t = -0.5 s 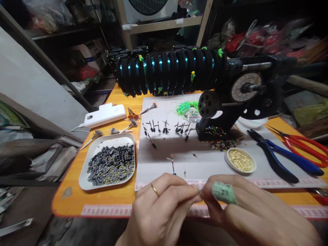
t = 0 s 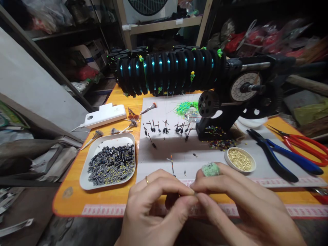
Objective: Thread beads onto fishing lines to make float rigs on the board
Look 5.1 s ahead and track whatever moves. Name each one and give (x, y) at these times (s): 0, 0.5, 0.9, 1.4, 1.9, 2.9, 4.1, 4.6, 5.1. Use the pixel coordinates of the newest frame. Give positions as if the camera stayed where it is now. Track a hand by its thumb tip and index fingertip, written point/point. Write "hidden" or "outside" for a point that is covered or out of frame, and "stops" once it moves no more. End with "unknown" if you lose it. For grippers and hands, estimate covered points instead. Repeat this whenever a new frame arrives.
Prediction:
fishing line rig with black float holder and small beads: (173, 172) (174, 171) (172, 171) (177, 171) (165, 168) (168, 171) (173, 174) (175, 171) (173, 169)
left hand: (193, 199)/(196, 202) (186, 196)/(192, 201) (182, 191)/(192, 199) (192, 183)/(180, 190) (173, 186)/(180, 195) (178, 197)/(186, 202) (186, 195)/(185, 210) (186, 194)/(184, 206) (197, 199)/(187, 209)
right hand: (203, 190)/(195, 189) (205, 199)/(196, 209) (202, 194)/(194, 203) (194, 190)/(180, 187) (194, 183)/(190, 187) (193, 188)/(188, 200) (175, 190)/(179, 191) (188, 200)/(195, 213) (206, 199)/(194, 208)

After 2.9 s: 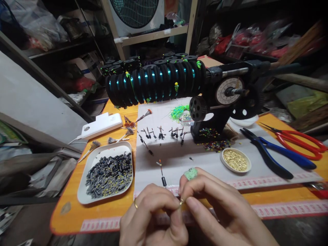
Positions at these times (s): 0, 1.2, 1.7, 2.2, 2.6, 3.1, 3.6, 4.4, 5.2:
fishing line rig with black float holder and small beads: (163, 178) (168, 181) (170, 178) (167, 176) (175, 175) (176, 165) (183, 162) (184, 162) (190, 168)
left hand: (174, 204)/(181, 210) (180, 203)/(180, 219) (180, 202)/(179, 215) (190, 206)/(182, 217) (188, 209)/(195, 210) (178, 191)/(183, 194) (180, 196)/(187, 202) (179, 186)/(187, 195) (179, 187)/(185, 194)
right hand: (188, 195)/(184, 207) (169, 199)/(176, 199) (185, 207)/(192, 220) (202, 205)/(190, 215) (206, 205)/(205, 214) (205, 191)/(204, 196) (207, 193)/(205, 196) (209, 192)/(210, 198) (201, 188)/(204, 190)

